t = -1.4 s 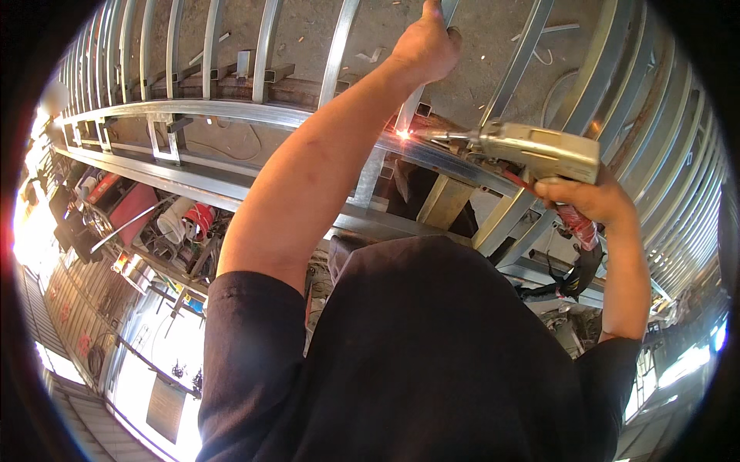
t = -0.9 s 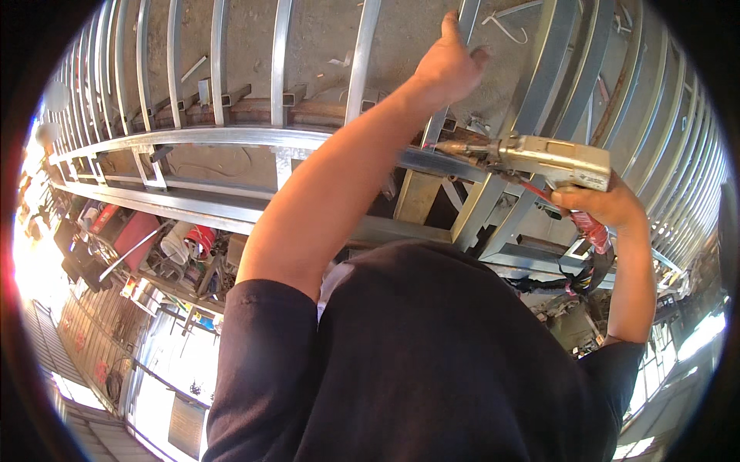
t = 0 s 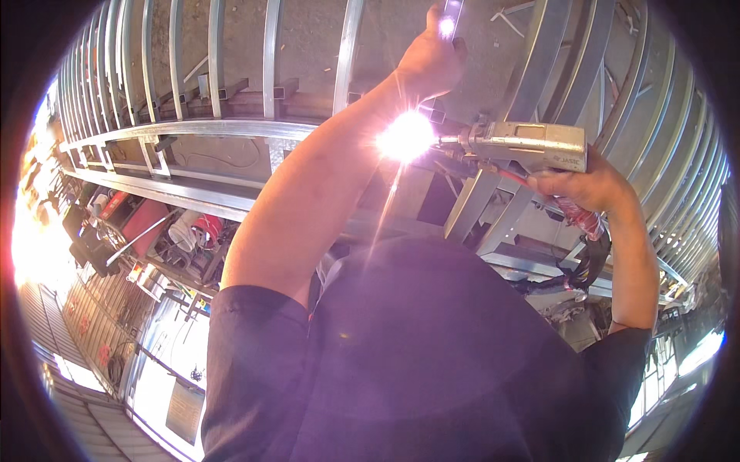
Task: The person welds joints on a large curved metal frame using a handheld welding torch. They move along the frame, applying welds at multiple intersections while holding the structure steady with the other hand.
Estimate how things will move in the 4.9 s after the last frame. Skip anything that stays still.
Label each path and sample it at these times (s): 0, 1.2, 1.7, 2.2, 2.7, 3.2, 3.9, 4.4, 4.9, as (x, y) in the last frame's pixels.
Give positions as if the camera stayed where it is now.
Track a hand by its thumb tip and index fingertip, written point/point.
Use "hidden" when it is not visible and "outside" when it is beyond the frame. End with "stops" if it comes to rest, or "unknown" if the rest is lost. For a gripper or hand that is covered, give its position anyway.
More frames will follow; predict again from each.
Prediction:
metallic handheld welding torch: (526, 146) (536, 152) (575, 232) (464, 262) (383, 259) (321, 207) (327, 198) stops
left hand: (456, 44)/(431, 20) (461, 27)/(443, 33) (318, 79)/(282, 60) (340, 161)/(274, 137) (331, 155)/(287, 128) (308, 137)/(307, 132) (306, 138)/(307, 138) (305, 136)/(314, 130) (305, 138)/(310, 137)
right hand: (533, 183)/(526, 146) (544, 192)/(539, 152) (560, 273)/(563, 233) (449, 291)/(469, 244) (371, 286)/(382, 233) (328, 231)/(318, 187) (342, 217)/(319, 178) stops

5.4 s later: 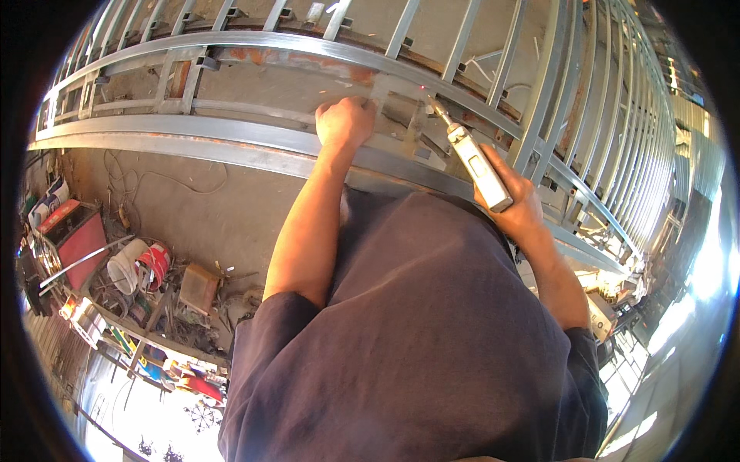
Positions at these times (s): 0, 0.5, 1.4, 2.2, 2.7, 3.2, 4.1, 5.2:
metallic handheld welding torch: (478, 165) (475, 158) (475, 161) (462, 136) (446, 128) (443, 129) (451, 131) (486, 154)
left hand: (376, 101)/(363, 107) (373, 102)/(362, 109) (375, 103)/(362, 105) (232, 136)/(217, 168) (229, 138)/(214, 176) stops
right hand: (477, 190)/(482, 145) (475, 183)/(481, 136) (478, 187)/(483, 138) (471, 166)/(450, 136) (458, 153)/(438, 139) (455, 153)/(439, 142) (462, 156)/(445, 141) (497, 176)/(485, 163)

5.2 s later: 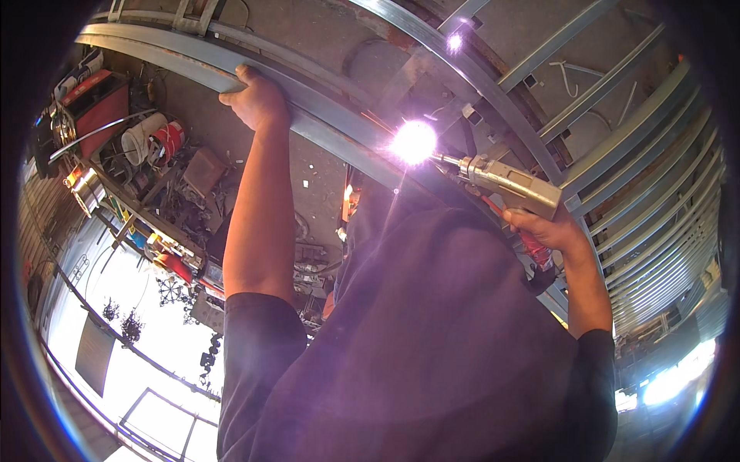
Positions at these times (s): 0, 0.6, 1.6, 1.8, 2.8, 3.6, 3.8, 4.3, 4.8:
metallic handheld welding torch: (509, 185) (512, 187) (498, 212) (500, 202) (566, 246) (507, 249) (506, 239) (510, 232) (512, 229)
left hand: (242, 65)/(225, 96) (242, 65)/(224, 96) (240, 64)/(225, 95) (240, 63)/(226, 92) (238, 61)/(221, 89) (506, 124)/(509, 116) stops
right hand: (506, 216)/(504, 192) (508, 216)/(508, 197) (490, 245)/(496, 197) (494, 232)/(495, 191) (542, 256)/(553, 241) (483, 243)/(522, 247) (483, 236)/(523, 238) (488, 224)/(525, 232) (488, 221)/(530, 230)

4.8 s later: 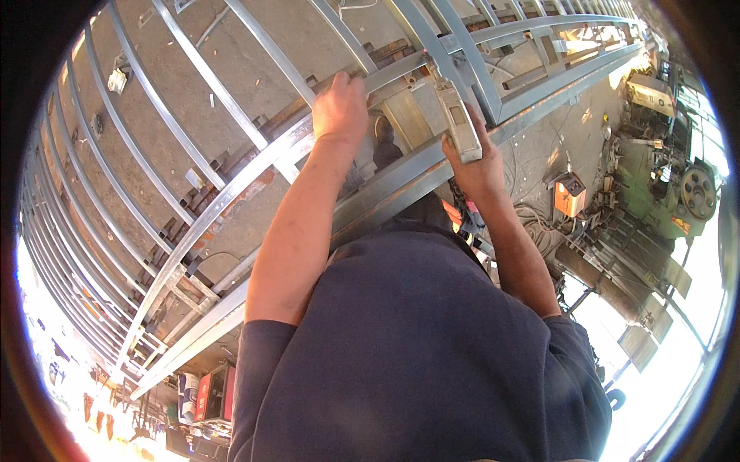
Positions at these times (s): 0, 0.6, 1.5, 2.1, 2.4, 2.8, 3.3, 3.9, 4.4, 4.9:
metallic handheld welding torch: (459, 120) (460, 121) (462, 126) (465, 131) (484, 147) (541, 175) (543, 178) (551, 156) (590, 123) (530, 92)
right hand: (445, 142)/(465, 101) (445, 140)/(464, 102) (449, 145)/(467, 108) (451, 150)/(468, 114) (465, 165)/(487, 131) (513, 192)/(530, 170) (530, 190)/(543, 164) (546, 175)/(546, 141) (590, 150)/(578, 125) (540, 115)/(532, 102)

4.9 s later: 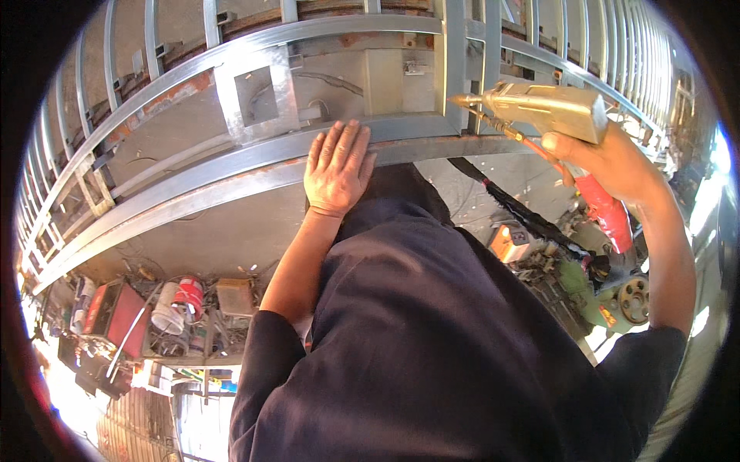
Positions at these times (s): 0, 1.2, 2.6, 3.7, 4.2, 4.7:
metallic handheld welding torch: (543, 110) (462, 71) (467, 69) (479, 73) (556, 92) (520, 187)
left hand: (371, 154)/(366, 129) (390, 173)/(389, 142) (392, 174)/(390, 139) (391, 174)/(390, 141) (386, 169)/(384, 138) (402, 164)/(390, 139)
right hand: (544, 138)/(537, 124) (459, 95)/(467, 97) (463, 95)/(465, 86) (479, 99)/(480, 93) (550, 136)/(551, 120) (511, 208)/(520, 166)

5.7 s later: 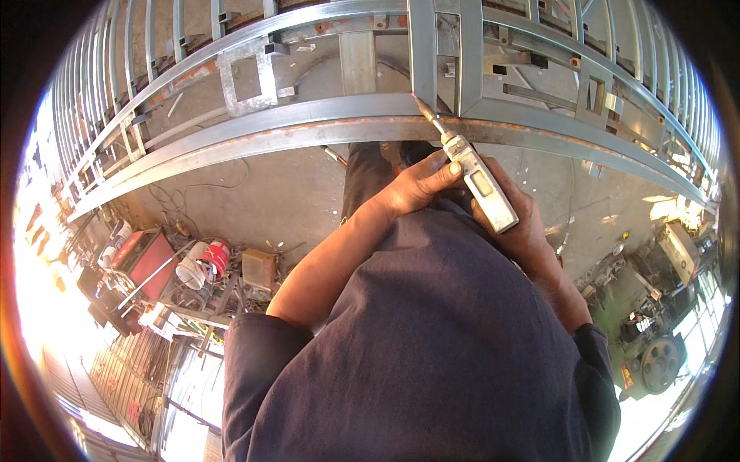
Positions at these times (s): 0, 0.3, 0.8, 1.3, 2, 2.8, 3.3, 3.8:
left hand: (457, 162)/(475, 157) (453, 164)/(477, 160) (452, 161)/(472, 155) (460, 164)/(475, 157) (467, 174)/(485, 165) (451, 164)/(476, 166) stops
right hand: (479, 204)/(481, 160) (479, 200)/(479, 160) (477, 201)/(479, 151) (479, 205)/(482, 153) (482, 211)/(488, 164) (474, 209)/(481, 161) (466, 213)/(477, 158) (474, 210)/(480, 162)

